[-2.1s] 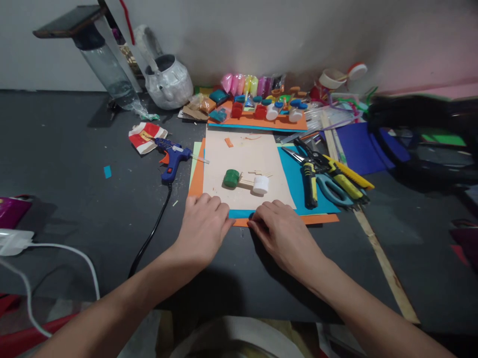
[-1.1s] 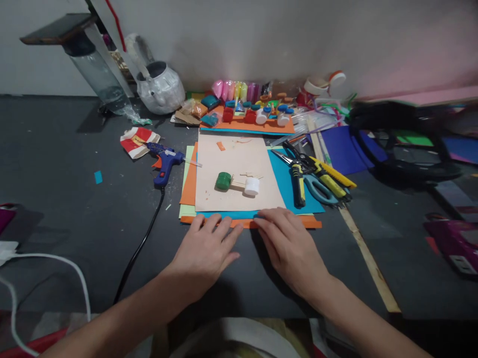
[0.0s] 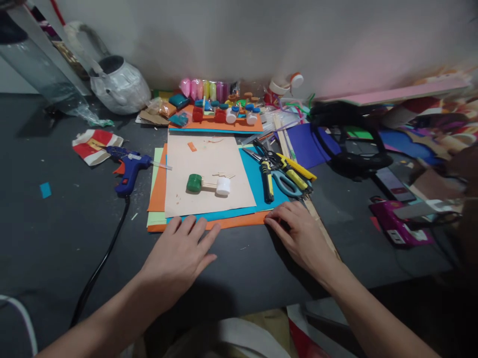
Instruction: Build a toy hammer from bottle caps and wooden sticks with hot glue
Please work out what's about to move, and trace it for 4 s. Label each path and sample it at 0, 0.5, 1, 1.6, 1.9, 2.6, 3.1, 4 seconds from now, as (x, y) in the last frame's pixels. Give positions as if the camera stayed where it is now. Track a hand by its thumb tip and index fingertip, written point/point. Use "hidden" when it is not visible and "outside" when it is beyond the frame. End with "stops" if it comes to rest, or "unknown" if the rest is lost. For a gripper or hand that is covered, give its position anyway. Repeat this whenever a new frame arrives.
orange paper sheet with a folded edge: (224, 223) (210, 226) (212, 225) (213, 224) stops
left hand: (212, 249)/(217, 227) (248, 261)/(246, 226) (252, 262)/(249, 225) (251, 260)/(250, 225) (247, 260)/(241, 225) (204, 261)/(200, 230) (162, 256)/(160, 230) (192, 266)/(198, 241)
right hand: (268, 217)/(268, 223) (268, 216)/(270, 223) (283, 213)/(280, 217) (270, 251)/(269, 225) (273, 248)/(271, 224) (270, 251)/(269, 225) (269, 254)/(268, 227) (228, 268)/(226, 234)

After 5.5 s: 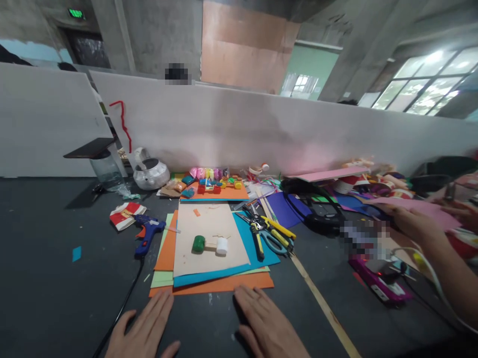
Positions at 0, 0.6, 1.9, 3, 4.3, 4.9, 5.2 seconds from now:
yellow and black utility knife: (278, 226) (278, 226) (270, 225) (270, 222) (294, 244) (301, 295) (303, 297)
orange paper sheet with a folded edge: (211, 286) (209, 288) (200, 289) (204, 288) (202, 289) (207, 289) (208, 288)
right hand: (241, 324)/(232, 293) (209, 335)/(200, 295) (273, 232)/(276, 231) (272, 222)/(273, 223) (302, 244)/(294, 244) (322, 293)/(313, 296) (326, 297)/(317, 299)

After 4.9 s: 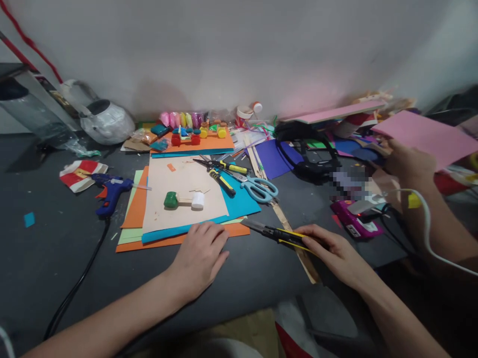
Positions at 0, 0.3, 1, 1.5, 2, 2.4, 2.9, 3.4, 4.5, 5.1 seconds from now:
yellow and black utility knife: (280, 236) (281, 237) (283, 243) (284, 246) (282, 246) (281, 247) (279, 248) (278, 247) (276, 246) (270, 249)
left hand: (227, 249)/(231, 237) (229, 250)/(234, 237) (235, 256)/(239, 235) (236, 258)/(239, 235) (234, 258)/(236, 235) (232, 258)/(234, 236) (232, 258)/(234, 237) (231, 258)/(234, 236) (219, 257)/(221, 238) (216, 258)/(219, 238)
right hand: (300, 236)/(291, 237) (304, 238)/(294, 239) (307, 246)/(294, 244) (311, 251)/(301, 251) (309, 251)/(299, 250) (305, 251)/(297, 255) (303, 253)/(297, 256) (300, 249)/(291, 251) (297, 248)/(291, 250) (292, 251)/(289, 256)

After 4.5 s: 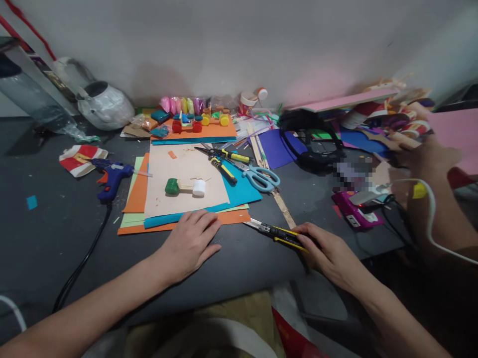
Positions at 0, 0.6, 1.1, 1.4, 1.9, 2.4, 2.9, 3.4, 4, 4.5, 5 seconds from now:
yellow and black utility knife: (276, 234) (271, 237) (268, 235) (265, 239) (270, 234) (261, 235) (264, 234) (258, 235) (258, 234) (253, 236) (258, 232)
orange paper sheet with a folded edge: (176, 226) (175, 226) (174, 226) (174, 226) (210, 220) (210, 220) (209, 221) (209, 221) (209, 220) (208, 220) (201, 222)
left hand: (220, 242)/(223, 224) (217, 243)/(220, 225) (217, 244)/(220, 224) (217, 243)/(220, 224) (208, 242)/(211, 226) (204, 245)/(209, 227) (204, 245)/(210, 227) (203, 245)/(209, 226) (204, 245)/(210, 226) (204, 245)/(209, 226) (195, 244)/(198, 228)
right hand: (298, 235)/(291, 237) (293, 238)/(289, 243) (288, 234)/(284, 238) (288, 238)/(285, 244) (290, 234)/(288, 239) (282, 237)/(279, 241) (283, 235)/(280, 239) (277, 234)/(275, 238) (277, 234)/(275, 239) (273, 235)/(273, 242) (277, 232)/(275, 238)

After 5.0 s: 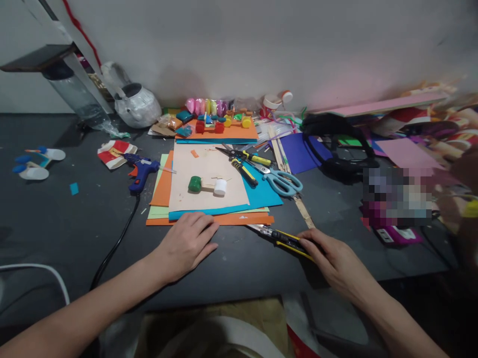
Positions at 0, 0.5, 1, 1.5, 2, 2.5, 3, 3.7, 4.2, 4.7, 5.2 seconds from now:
yellow and black utility knife: (278, 237) (268, 237) (266, 237) (265, 237) (260, 239) (257, 236) (254, 236) (246, 240) (251, 236) (242, 236) (240, 236)
orange paper sheet with a folded edge: (223, 221) (222, 220) (221, 220) (221, 220) (220, 220) (214, 220) (213, 220) (208, 220) stops
left hand: (216, 242)/(220, 226) (215, 243)/(219, 226) (215, 243)/(219, 226) (214, 243)/(219, 226) (214, 243)/(220, 226) (205, 241)/(209, 227) (205, 241)/(209, 226) (199, 240)/(203, 227) stops
right hand: (300, 239)/(296, 245) (291, 238)/(288, 245) (288, 238)/(285, 243) (286, 238)/(284, 244) (281, 239)/(279, 245) (278, 235)/(275, 241) (276, 236)/(274, 243) (268, 238)/(267, 243) (272, 236)/(272, 242) (262, 234)/(261, 240) (261, 234)/(259, 240)

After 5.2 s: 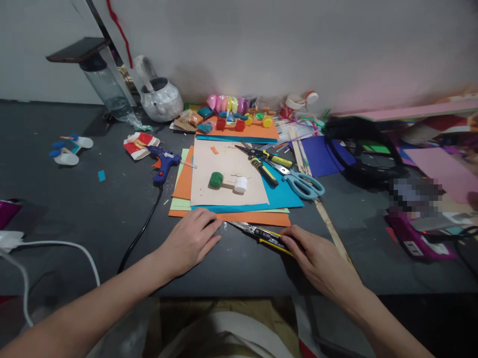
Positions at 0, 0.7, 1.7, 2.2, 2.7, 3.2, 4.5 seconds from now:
yellow and black utility knife: (261, 235) (258, 236) (254, 234) (253, 233) (253, 232) (248, 232) (238, 232)
left hand: (219, 234)/(222, 224) (217, 235)/(221, 224) (202, 233)/(204, 218) (192, 229)/(195, 217) (191, 219)/(193, 207) (188, 234)/(192, 220) (187, 236)/(192, 219)
right hand: (284, 235)/(280, 241) (282, 237)/(279, 244) (275, 235)/(273, 241) (274, 234)/(273, 241) (273, 233)/(271, 240) (268, 234)/(267, 239) (258, 234)/(259, 240)

